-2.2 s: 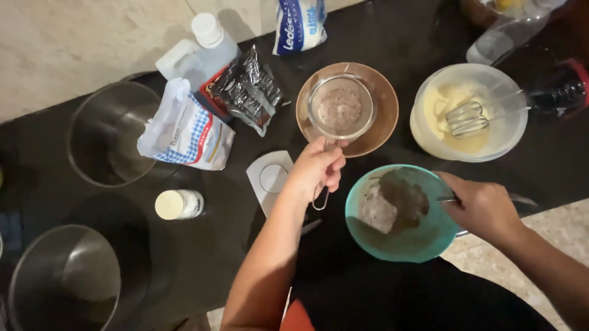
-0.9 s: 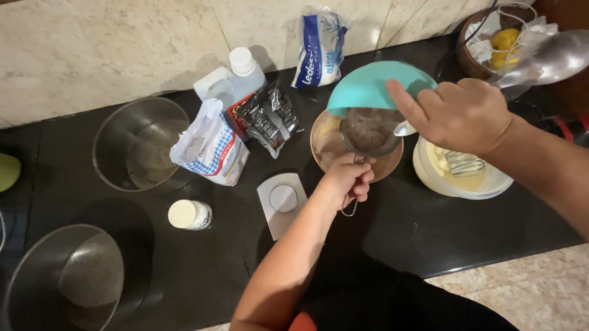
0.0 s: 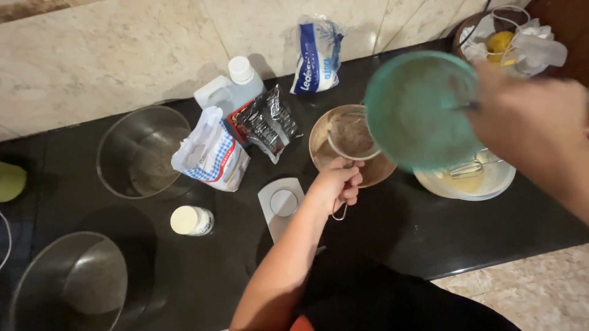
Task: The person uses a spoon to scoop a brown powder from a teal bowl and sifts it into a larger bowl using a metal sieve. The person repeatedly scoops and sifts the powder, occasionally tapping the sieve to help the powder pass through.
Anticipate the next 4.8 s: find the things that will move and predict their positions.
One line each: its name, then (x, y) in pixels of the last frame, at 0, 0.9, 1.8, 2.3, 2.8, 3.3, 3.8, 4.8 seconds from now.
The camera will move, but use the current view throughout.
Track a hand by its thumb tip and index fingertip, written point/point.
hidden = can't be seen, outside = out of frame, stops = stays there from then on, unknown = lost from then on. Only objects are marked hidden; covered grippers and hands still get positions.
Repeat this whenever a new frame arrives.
teal plastic bowl: (425, 110) (417, 228) (409, 90) (394, 230) stops
metal spoon: (471, 107) (522, 247) (535, 87) (439, 241) (410, 215) (384, 223) stops
left hand: (356, 168)/(360, 165) (350, 170)/(354, 167) (355, 168)/(360, 165) (349, 161)/(351, 158) (368, 168)/(369, 163) (369, 156)/(369, 171) (302, 124)/(318, 104) (305, 123)/(327, 106)
right hand: (461, 108)/(483, 87) (464, 232)/(462, 201) (434, 96)/(433, 75) (433, 236)/(432, 218) (455, 202)/(459, 198) (381, 184)/(377, 185) (380, 194)/(377, 198) (379, 197)/(377, 199)

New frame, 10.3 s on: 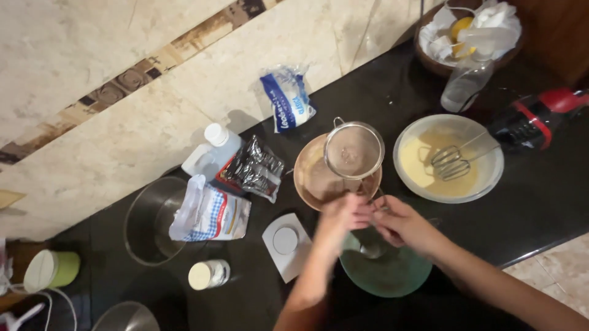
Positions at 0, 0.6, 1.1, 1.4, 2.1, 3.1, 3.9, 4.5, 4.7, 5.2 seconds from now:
metal sieve: (353, 151) (327, 169) (348, 161) (343, 160) (336, 157) (338, 159) (333, 155) (330, 162) (311, 180) (260, 297)
metal spoon: (380, 247) (396, 247) (369, 180) (363, 179) (360, 169) (356, 173) (361, 151) (369, 161) (405, 180) (446, 226)
left hand: (351, 190)/(360, 198) (336, 206)/(344, 203) (358, 199)/(361, 191) (353, 197)/(357, 189) (346, 194)/(350, 187) (345, 195)/(350, 188) (341, 193)/(346, 185) (341, 198)/(345, 190) (324, 223)/(328, 215) outside/(279, 328)
right hand: (375, 216)/(372, 213) (416, 245)/(406, 242) (391, 180)/(389, 184) (385, 178)/(381, 181) (378, 169)/(378, 177) (374, 167)/(379, 176) (378, 160)/(380, 169) (384, 165)/(373, 158) (441, 195)/(428, 176) (477, 240)/(470, 218)

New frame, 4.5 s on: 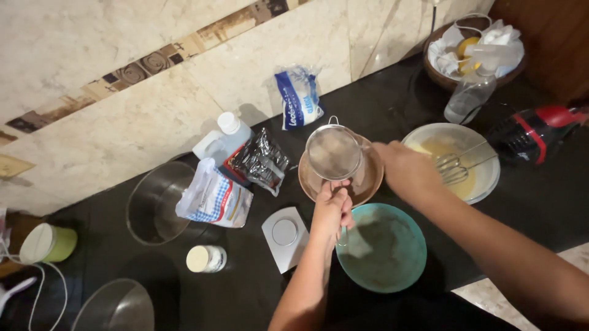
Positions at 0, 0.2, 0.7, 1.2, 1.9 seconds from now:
teal plastic bowl: (381, 248) (381, 248) (381, 248) (369, 244) (256, 225)
metal sieve: (334, 153) (315, 167) (255, 279) (246, 284) (238, 283)
metal spoon: (373, 147) (404, 168) (439, 222) (407, 227) (407, 227)
left hand: (342, 187)/(346, 181) (324, 208)/(328, 201) (268, 315)/(272, 310) (240, 325)/(242, 315) (229, 328)/(228, 316)
right hand: (386, 157)/(375, 150) (437, 189)/(427, 170) (469, 240)/(463, 219) (427, 248)/(424, 236) (315, 213)/(319, 208)

